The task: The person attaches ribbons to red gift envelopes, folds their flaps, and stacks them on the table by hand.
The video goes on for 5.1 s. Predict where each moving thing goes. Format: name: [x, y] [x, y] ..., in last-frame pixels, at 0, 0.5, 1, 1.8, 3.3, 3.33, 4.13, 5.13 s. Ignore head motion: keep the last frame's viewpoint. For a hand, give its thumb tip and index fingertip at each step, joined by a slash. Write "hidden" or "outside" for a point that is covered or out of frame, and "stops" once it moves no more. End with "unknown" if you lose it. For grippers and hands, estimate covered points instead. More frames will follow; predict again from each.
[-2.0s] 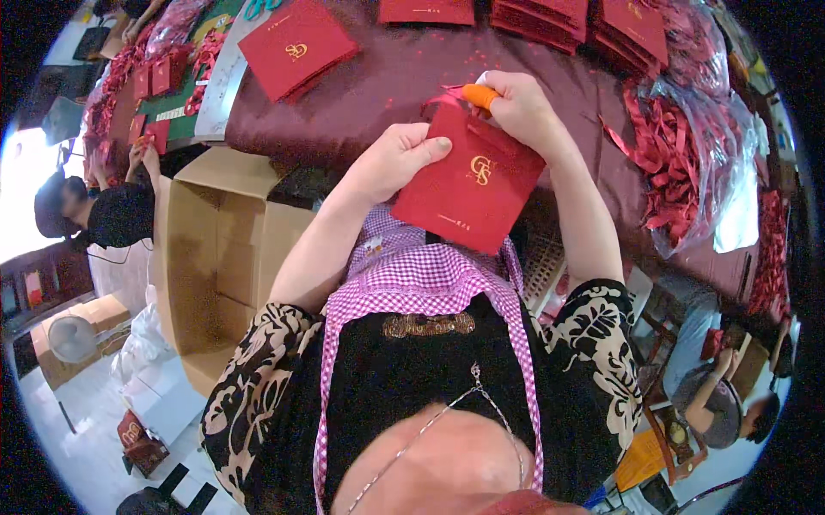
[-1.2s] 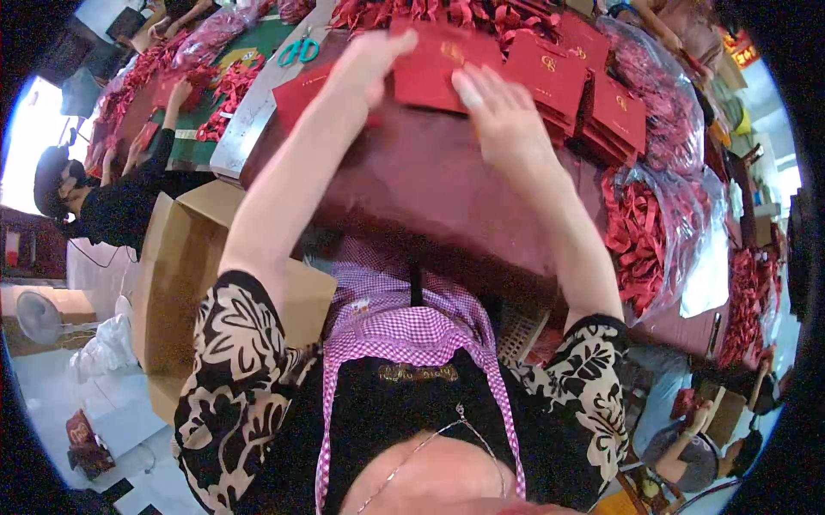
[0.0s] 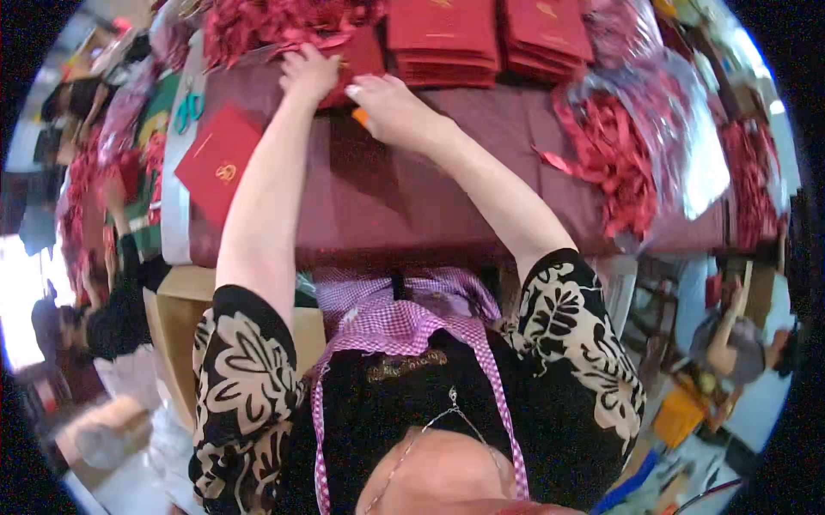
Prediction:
red gift bag with gold logo: [219, 162] [219, 162] [251, 138] [231, 157] [391, 160] [392, 161] [385, 172] [395, 173]
left hand: [336, 55]/[299, 45] [337, 38]/[302, 24] [222, 143]/[229, 141] [214, 165]/[215, 156] [365, 157]/[344, 140] [367, 155]/[344, 136] [385, 142]/[358, 123] [374, 137]/[354, 126]
right hand: [364, 111]/[357, 89] [500, 150]/[493, 133] [307, 106]/[306, 90] [271, 154]/[260, 118] [424, 214]/[410, 180] [428, 211]/[418, 176] [439, 206]/[424, 188] [539, 139]/[541, 130]

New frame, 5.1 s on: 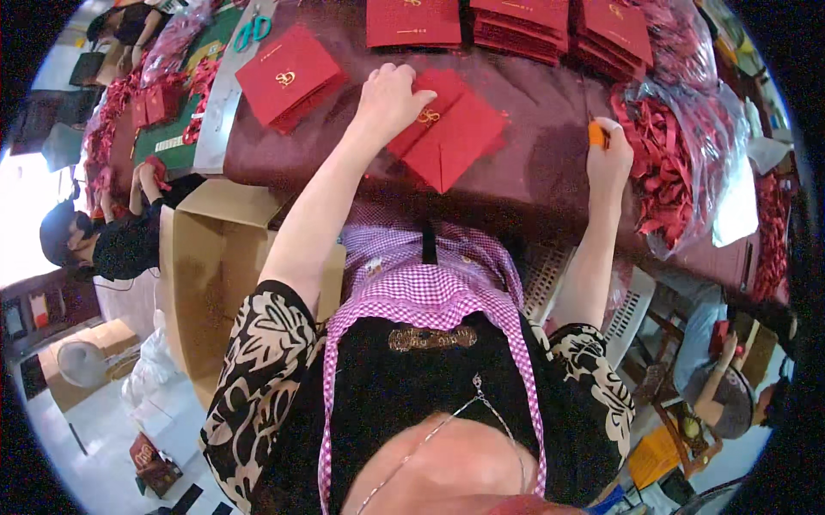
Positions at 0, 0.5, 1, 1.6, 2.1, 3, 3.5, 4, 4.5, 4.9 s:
red gift bag with gold logo: [446, 131] [433, 134] [439, 142] [448, 152] [461, 144] [467, 168] [474, 157] [456, 150] [460, 135] [467, 135]
red satin ribbon: [616, 126] [553, 136] [541, 131] [542, 134] [558, 127] [462, 110] [499, 127] [486, 106] [508, 102] [474, 97]
left hand: [429, 94]/[409, 79] [421, 87]/[405, 72] [423, 92]/[420, 81] [434, 98]/[433, 86] [446, 106]/[454, 94] [396, 87]/[404, 85] [431, 133]/[423, 124] [411, 122]/[400, 123] [411, 116]/[405, 117] [416, 132]/[417, 121]
right hand: [594, 128]/[597, 120] [471, 121]/[471, 110] [456, 109]/[460, 97] [462, 113]/[462, 105] [477, 109]/[476, 99] [500, 114]/[496, 109] [494, 96]/[486, 90] [560, 140]/[559, 132] [599, 160]/[579, 121] [532, 138]/[534, 122]

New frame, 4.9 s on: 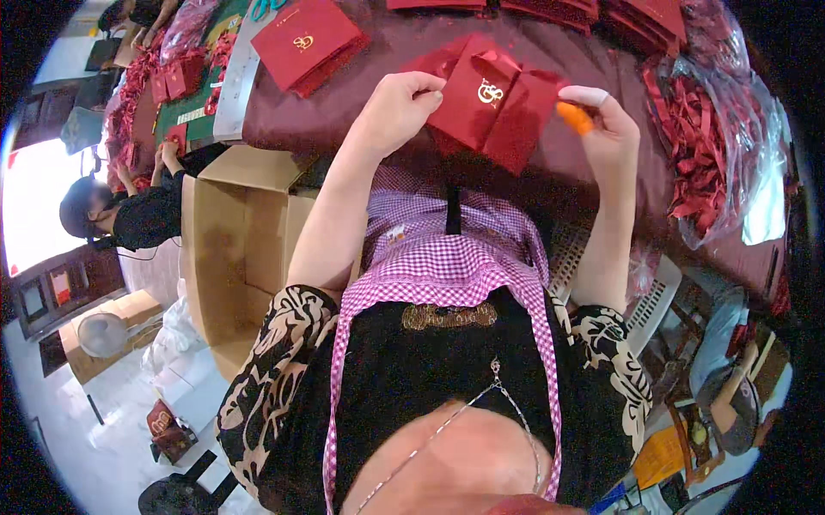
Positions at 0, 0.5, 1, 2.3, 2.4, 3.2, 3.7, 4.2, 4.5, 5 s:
red gift bag with gold logo: [494, 102] [494, 92] [493, 86] [516, 135] [518, 150] [523, 174] [503, 141] [494, 141] [469, 111] [481, 92]
red satin ribbon: [500, 62] [506, 61] [511, 62] [516, 130] [510, 127] [461, 106] [492, 78] [504, 88] [461, 59] [383, 39]
left hand: [440, 97]/[440, 86] [448, 93]/[448, 80] [455, 96]/[459, 86] [482, 120]/[486, 113] [490, 126]/[494, 119] [390, 77]/[407, 83] [467, 123]/[483, 119] [446, 111]/[462, 108] [428, 82]/[434, 64] [417, 61]/[421, 58]
right hand: [562, 107]/[564, 90] [481, 118]/[484, 106] [480, 113]/[487, 106] [537, 113]/[533, 88] [526, 112]/[513, 89] [541, 134]/[541, 132] [535, 106]/[522, 93] [568, 76]/[554, 71] [524, 154]/[527, 95] [532, 135]/[521, 108]

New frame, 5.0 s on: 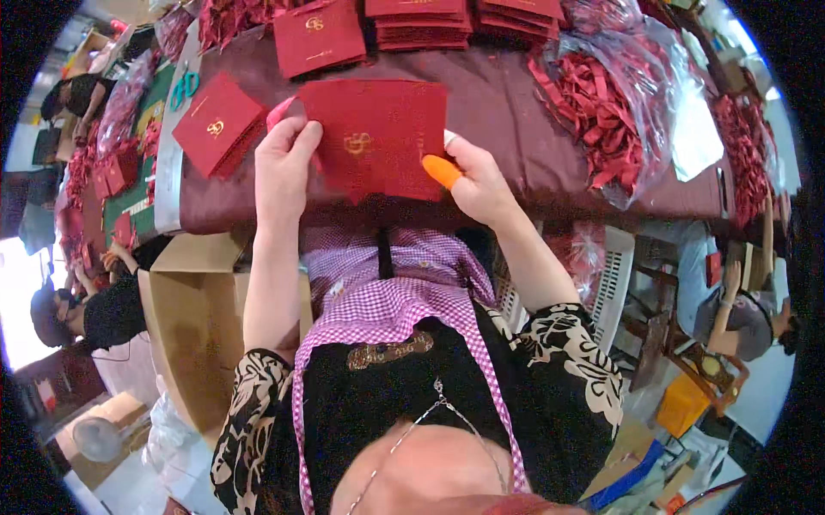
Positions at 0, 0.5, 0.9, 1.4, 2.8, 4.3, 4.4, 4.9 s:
red gift bag with gold logo: [374, 139] [379, 155] [371, 154] [372, 164] [374, 176] [396, 174] [396, 174] [397, 196]
red satin ribbon: [280, 113] [317, 113] [305, 120] [308, 122] [335, 117] [346, 115] [346, 115] [369, 133]
red satin ribbon: hidden [565, 75] [497, 129] [534, 127] [471, 137] [501, 131] [500, 131] [454, 173]
left hand: [313, 126]/[317, 122] [322, 135]/[329, 132] [318, 137]/[324, 134] [326, 140]/[330, 137] [354, 150]/[349, 135] [369, 145]/[372, 134] [370, 146]/[373, 136] [358, 149]/[359, 145]
right hand: [428, 164]/[413, 142] [523, 68]/[530, 69] [514, 122]/[497, 110] [474, 144]/[467, 132] [384, 140]/[378, 128] [401, 118]/[388, 109] [397, 118]/[383, 109] [420, 130]/[406, 131]

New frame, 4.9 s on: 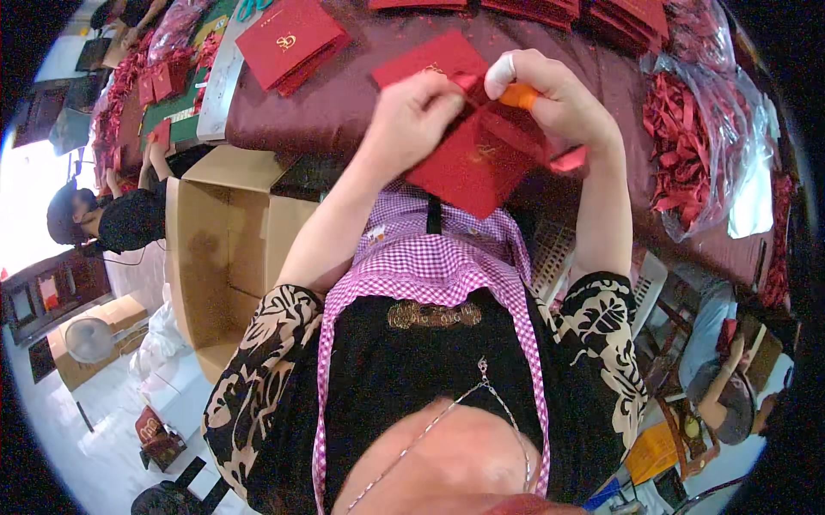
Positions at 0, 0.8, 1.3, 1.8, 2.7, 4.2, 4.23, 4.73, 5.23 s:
red gift bag with gold logo: [477, 154] [490, 127] [483, 126] [484, 97] [490, 85] [523, 88] [523, 87] [506, 134] [505, 167]
red satin ribbon: [464, 82] [445, 64] [441, 65] [420, 54] [438, 50] [485, 55] [485, 54] [473, 64] [482, 84]
red satin ribbon: [541, 149] [528, 112] [532, 110] [537, 75] [494, 65] [533, 76] [533, 76] [518, 88] [503, 101]
left hand: [447, 95]/[449, 92] [450, 110]/[439, 107] [442, 100]/[429, 95] [431, 87]/[428, 79] [442, 98]/[440, 83] [474, 110]/[483, 97] [476, 111]/[485, 97] [469, 109]/[471, 103] [465, 123]/[469, 122]
right hand: [518, 96]/[506, 92] [573, 71]/[565, 54] [595, 145]/[597, 132] [597, 149]/[592, 123] [474, 111]/[474, 98] [503, 122]/[504, 114] [503, 124]/[505, 115] [524, 106]/[511, 77] [511, 133]/[505, 129]

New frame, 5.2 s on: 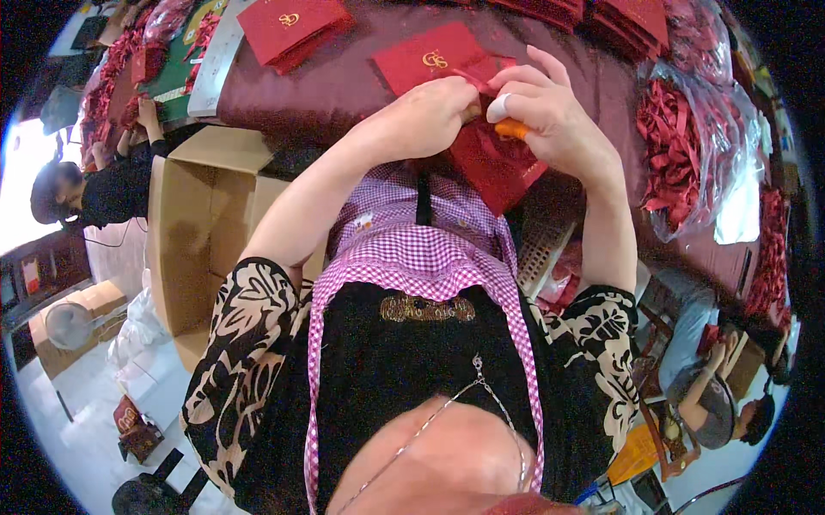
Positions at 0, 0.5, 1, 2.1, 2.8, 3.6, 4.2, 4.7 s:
red gift bag with gold logo: [500, 154] [517, 144] [497, 140] outside outside outside outside outside
red satin ribbon: [482, 72] [495, 81] [466, 67] hidden hidden hidden hidden hidden
red satin ribbon: [502, 90] [486, 101] [502, 101] outside hidden hidden hidden hidden
left hand: [463, 109]/[466, 109] [386, 48]/[389, 47] [471, 119]/[483, 120] outside [299, 97]/[317, 93] [343, 65]/[349, 53] outside outside
right hand: [508, 121]/[503, 116] [530, 120]/[526, 111] [541, 81]/[529, 65] [524, 46]/[471, 3] unknown

